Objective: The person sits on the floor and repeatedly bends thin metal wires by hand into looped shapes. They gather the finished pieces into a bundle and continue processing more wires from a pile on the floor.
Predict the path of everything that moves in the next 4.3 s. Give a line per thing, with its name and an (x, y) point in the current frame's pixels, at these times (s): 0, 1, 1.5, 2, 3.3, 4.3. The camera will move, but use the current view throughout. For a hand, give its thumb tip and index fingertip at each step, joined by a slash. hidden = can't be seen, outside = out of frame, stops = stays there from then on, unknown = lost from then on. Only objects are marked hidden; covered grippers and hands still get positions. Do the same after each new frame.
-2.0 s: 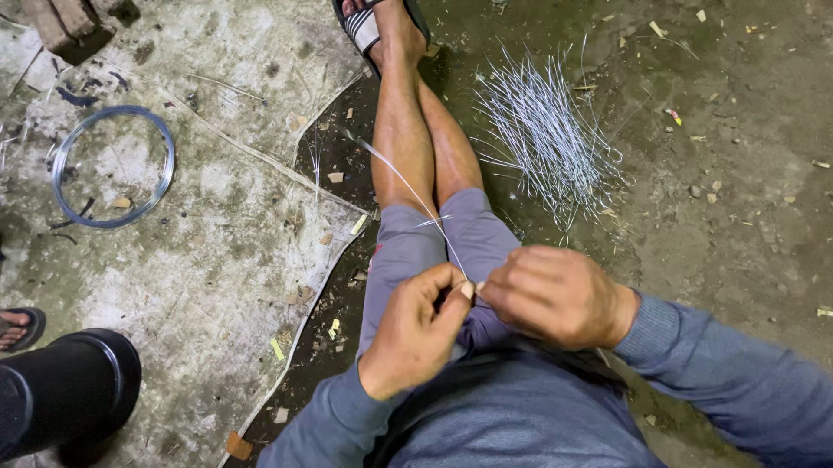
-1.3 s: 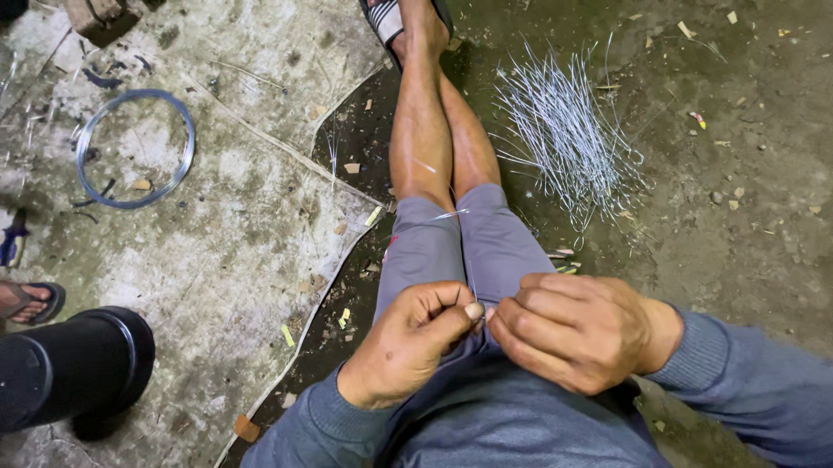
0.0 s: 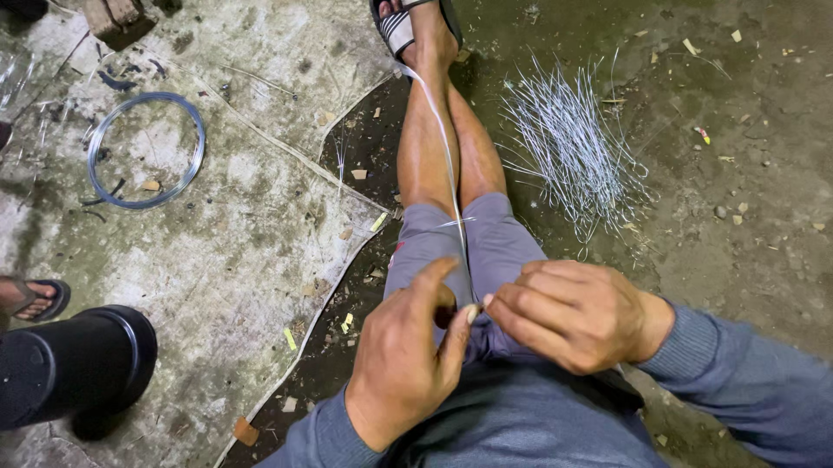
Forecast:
thin metal wire: (456, 202) (580, 306) (591, 267) hidden hidden hidden
thin metal wire: hidden hidden hidden hidden (507, 259) (533, 361)
left hand: (470, 310)/(457, 266) (442, 350)/(451, 326) (417, 298)/(420, 294) (452, 236)/(447, 216) (486, 271)/(480, 263) (502, 374)/(504, 356)
right hand: (514, 326)/(491, 295) (722, 271)/(728, 277) outside (691, 191)/(689, 193) (546, 276)/(535, 291) (640, 275)/(617, 255)

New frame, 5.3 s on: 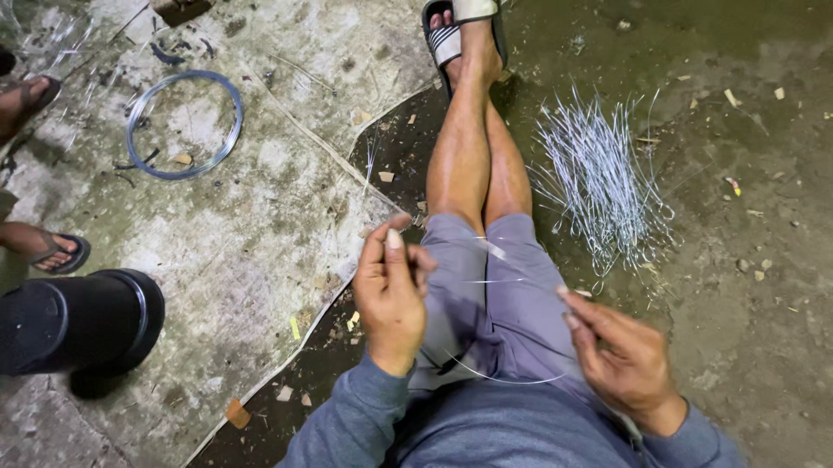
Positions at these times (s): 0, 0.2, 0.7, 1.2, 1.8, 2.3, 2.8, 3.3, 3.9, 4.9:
thin metal wire: (510, 381) (515, 387) (494, 391) (588, 373) (468, 310) (479, 287) (490, 301) (493, 298) (521, 263) (479, 249)
left hand: (396, 239)/(409, 220) (414, 233)/(431, 216) (445, 224)/(454, 204) (501, 256)/(507, 240) (410, 223)/(431, 212) (422, 235)/(441, 225) (309, 260)/(336, 258) (285, 269)/(310, 266) (543, 296)/(536, 267) (533, 293)/(532, 288)
right hand: (570, 317)/(566, 285) (552, 314)/(546, 287) (483, 358)/(464, 359) (535, 258)/(541, 222) (473, 312)/(476, 282) (484, 304)/(486, 295) (582, 322)/(596, 317) (596, 327)/(608, 318) (556, 294)/(555, 292) (542, 300)/(538, 304)

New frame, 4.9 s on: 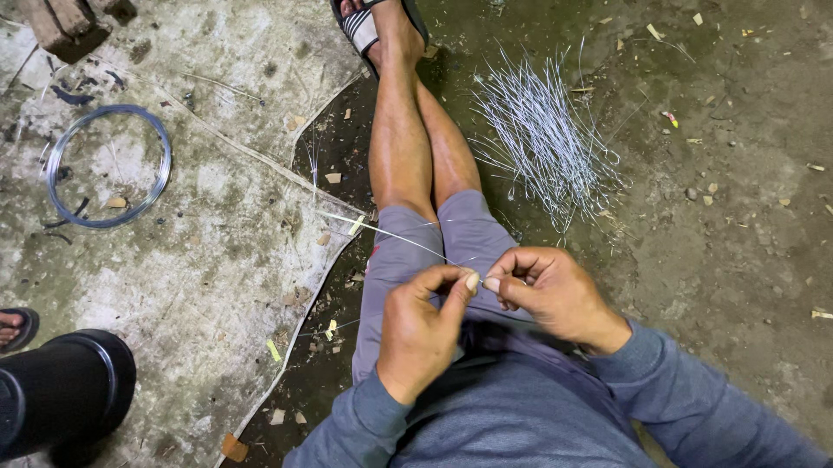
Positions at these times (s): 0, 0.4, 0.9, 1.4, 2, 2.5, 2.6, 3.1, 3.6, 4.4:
thin metal wire: (416, 244) (437, 230) (466, 302) (460, 321) (449, 318) (438, 311) (443, 317) (426, 279) (469, 328) (710, 91)
left hand: (473, 280)/(473, 275) (463, 304)/(457, 312) (451, 310)/(444, 311) (445, 331)/(442, 329) (438, 328)/(431, 329) (438, 327)/(436, 330) (440, 329)/(436, 332) (431, 330)/(426, 328) (435, 350)/(436, 329) (341, 284)/(330, 289)
right hand: (491, 282)/(489, 286) (485, 311)/(485, 298) (486, 309)/(478, 312) (470, 329)/(466, 329) (466, 330)/(458, 315) (461, 328)/(459, 328) (463, 336)/(464, 326) (472, 345)/(455, 319) (491, 332)/(510, 332) (731, 166)/(734, 178)

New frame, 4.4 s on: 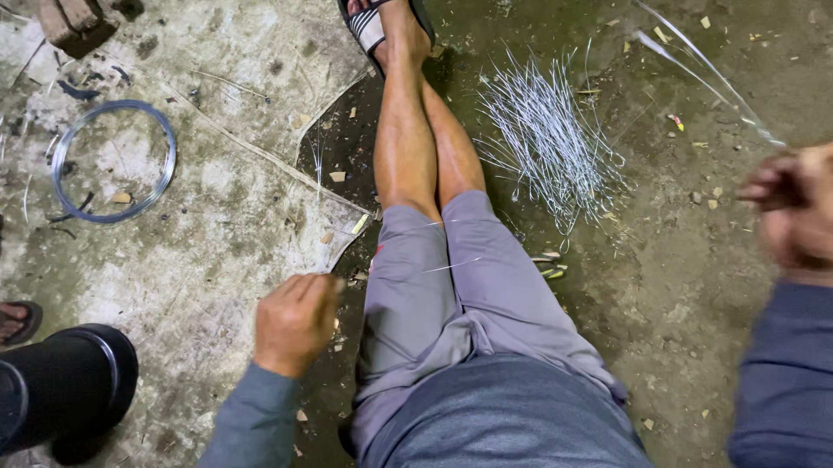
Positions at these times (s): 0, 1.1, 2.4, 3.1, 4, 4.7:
thin metal wire: (454, 265) (509, 359) (451, 385) (475, 378) (408, 303) (419, 309)
left hand: (343, 280)/(331, 285) (481, 364)/(486, 344) (334, 247)/(351, 227) (402, 253)/(411, 238) (310, 252)/(327, 241) (188, 311)/(213, 301)
right hand: (742, 168)/(745, 180) (609, 246)/(592, 237) (489, 282)/(472, 252) (459, 263)/(455, 236) (446, 312)/(444, 303) (524, 318)/(534, 310)

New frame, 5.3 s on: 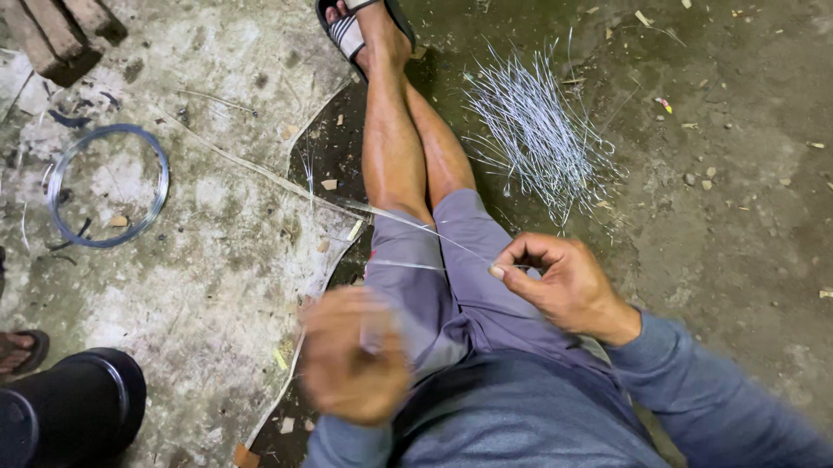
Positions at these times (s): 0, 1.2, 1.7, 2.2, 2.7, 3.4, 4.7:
thin metal wire: (436, 237) (456, 280) (414, 227) (426, 276) (405, 257) (401, 256) (512, 324)
left hand: (374, 296)/(345, 280) (457, 290)/(456, 288) (457, 303)/(454, 322) (449, 325)/(441, 323) (438, 323)/(433, 328) (435, 336)/(434, 347) (427, 351)/(409, 364)
right hand: (495, 271)/(497, 269) (476, 290)/(473, 292) (480, 323)/(474, 306) (471, 320)/(466, 322) (475, 340)/(461, 310) (460, 340)/(461, 328) (616, 298)/(655, 298)

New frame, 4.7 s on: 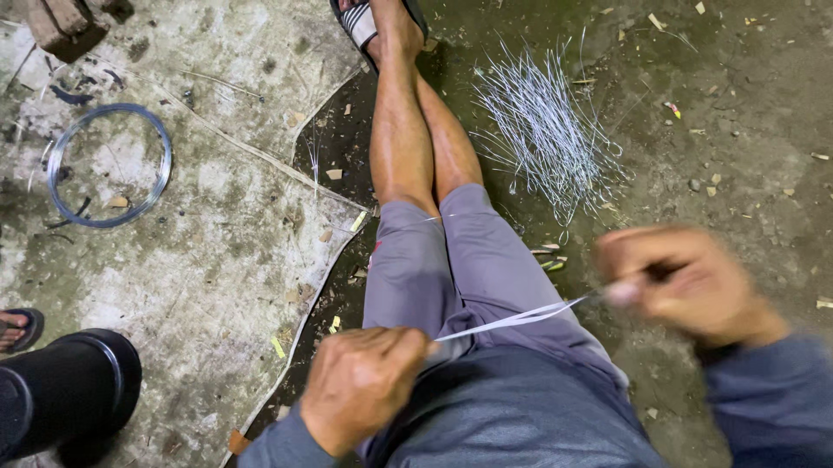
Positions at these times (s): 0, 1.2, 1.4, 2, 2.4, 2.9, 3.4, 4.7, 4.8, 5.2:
thin metal wire: (436, 218) (474, 237) (510, 271) (446, 323) (464, 352) (459, 368) (476, 343) (400, 292) (404, 284) (410, 274)
left hand: (427, 345)/(410, 357) (451, 247)/(460, 234) (479, 297)/(496, 274) (299, 275)/(286, 249) (334, 250)/(349, 236) (351, 235)/(367, 221) (385, 231)/(391, 216) (331, 225)/(345, 212) stops
right hand: (617, 297)/(655, 297) (531, 228)/(520, 244) (526, 220)/(516, 219) (532, 239)/(521, 216) (491, 275)/(473, 251) (474, 295)/(462, 288) (449, 267)/(437, 236) (411, 293)/(407, 263) (414, 290)/(407, 270) (436, 286)/(433, 277)

